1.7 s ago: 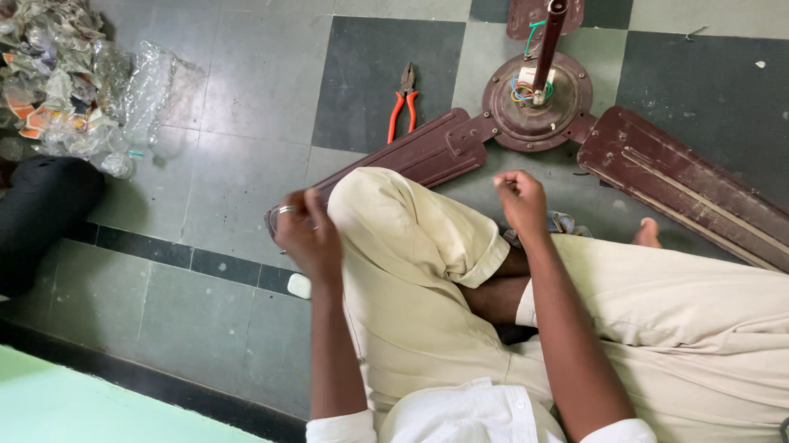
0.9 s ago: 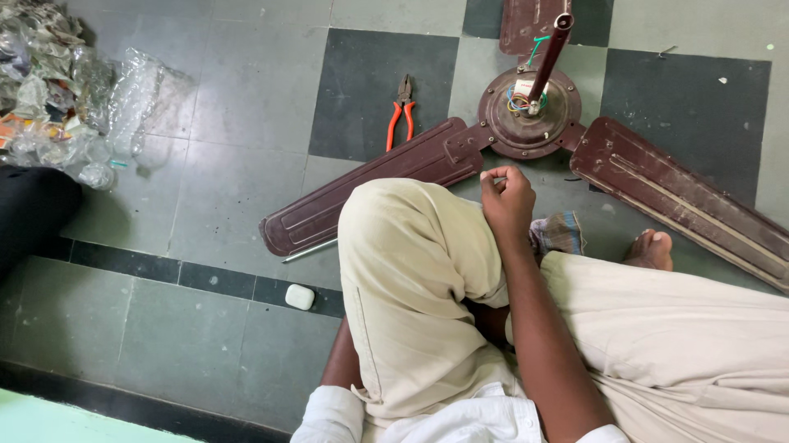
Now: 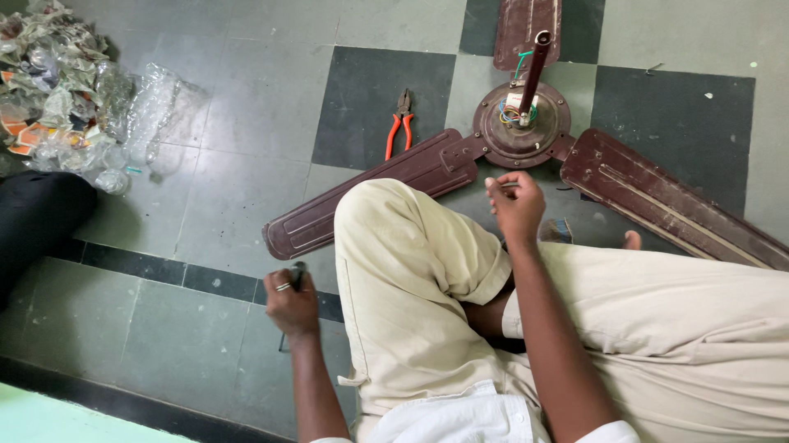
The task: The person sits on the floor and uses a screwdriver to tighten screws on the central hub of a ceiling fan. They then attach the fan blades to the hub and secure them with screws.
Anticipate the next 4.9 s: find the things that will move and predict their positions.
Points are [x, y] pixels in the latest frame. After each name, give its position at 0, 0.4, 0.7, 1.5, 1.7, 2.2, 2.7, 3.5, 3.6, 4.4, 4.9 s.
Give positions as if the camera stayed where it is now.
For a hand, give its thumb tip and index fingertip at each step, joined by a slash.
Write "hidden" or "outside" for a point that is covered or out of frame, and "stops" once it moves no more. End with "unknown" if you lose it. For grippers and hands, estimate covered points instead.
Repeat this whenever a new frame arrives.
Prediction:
screwdriver with dark green handle: [292, 290] [288, 151] [425, 76] stops
small metal screw: [508, 185] [597, 130] [594, 138] [582, 130] [583, 130] [583, 131] [579, 135] hidden hidden hidden hidden
dusty maroon fan blade: [676, 206] [676, 206] [676, 206] [676, 206] [676, 206] [676, 206] [676, 206] [677, 195] [676, 193] [671, 180] [670, 173]
left hand: [300, 271]/[289, 271] [308, 113]/[293, 128] [452, 47]/[423, 51] [440, 54]/[422, 58] [446, 59]/[427, 66] [446, 62]/[427, 70] stops
right hand: [489, 181]/[496, 181] [579, 128]/[581, 123] [574, 135]/[577, 130] [569, 131]/[569, 124] [570, 131]/[570, 125] [573, 133]/[573, 127] [566, 138]/[568, 132] [549, 169]/[572, 146] [550, 170]/[571, 148] [548, 163]/[570, 143] [549, 162]/[568, 145]

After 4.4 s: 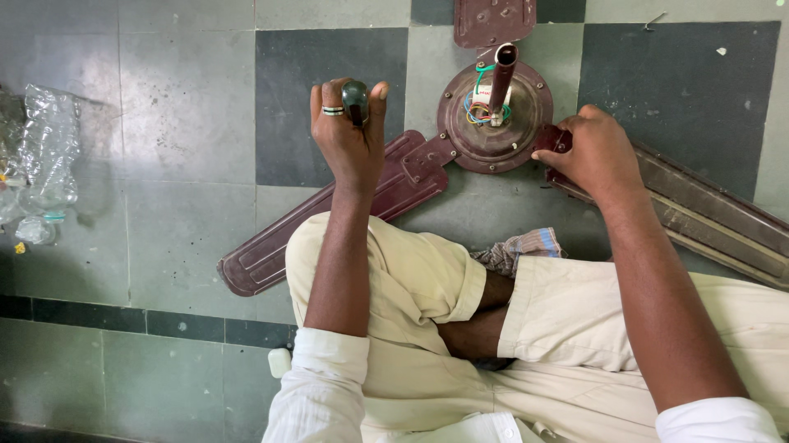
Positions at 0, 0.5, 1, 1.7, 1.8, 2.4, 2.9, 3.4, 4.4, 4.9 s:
screwdriver with dark green handle: [355, 102] [355, 102] [357, 103] [361, 98] [364, 102] [453, 267] [465, 229] [500, 212] stops
small metal screw: hidden hidden hidden hidden hidden [590, 135] [558, 177] [528, 183] [521, 198] [519, 194]
dusty maroon fan blade: [684, 209] [683, 209] [684, 205] [684, 199] [685, 202] [709, 207] stops
left hand: [387, 84]/[363, 95] [387, 84]/[363, 95] [388, 84]/[363, 95] [394, 82]/[370, 93] [393, 83]/[369, 93] [490, 245]/[464, 246] [494, 229]/[481, 235] [519, 228]/[508, 217] [512, 216]/[501, 212] [510, 220]/[498, 215]
right hand: [536, 161]/[562, 133] [536, 160]/[560, 135] [539, 160]/[561, 135] [537, 155]/[558, 131] [537, 155]/[559, 130] [576, 138]/[571, 124] [559, 178]/[548, 166] [540, 183]/[536, 168] [528, 203]/[526, 188] [526, 200]/[520, 186]

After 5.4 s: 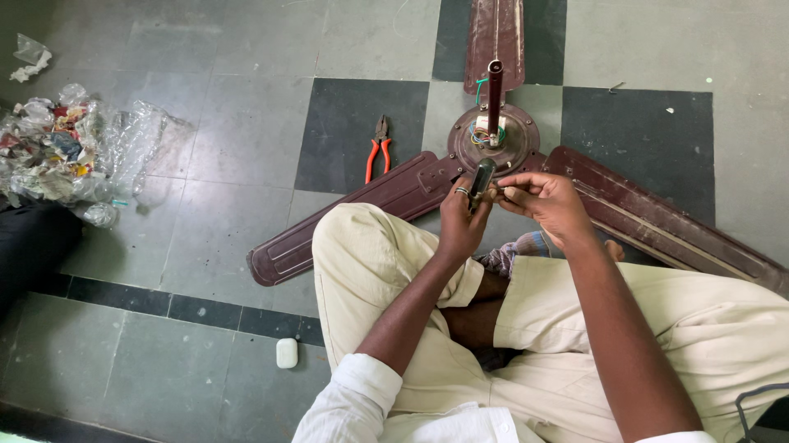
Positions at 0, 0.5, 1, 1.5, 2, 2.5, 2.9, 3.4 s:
small metal screw: [497, 187] [495, 191] [497, 192] [497, 193] [514, 180] [542, 146] [533, 143] hidden
left hand: [491, 194]/[485, 190] [488, 196]/[485, 188] [492, 195]/[488, 187] [494, 199]/[491, 189] [499, 188]/[500, 181] [494, 169]/[496, 161] [495, 173]/[499, 158] [494, 176]/[499, 160]
right hand: [510, 191]/[502, 184] [508, 195]/[500, 186] [509, 196]/[504, 186] [508, 197]/[503, 186] [531, 180]/[524, 172] [545, 146]/[544, 138] [535, 143]/[533, 138] [530, 151]/[535, 153]

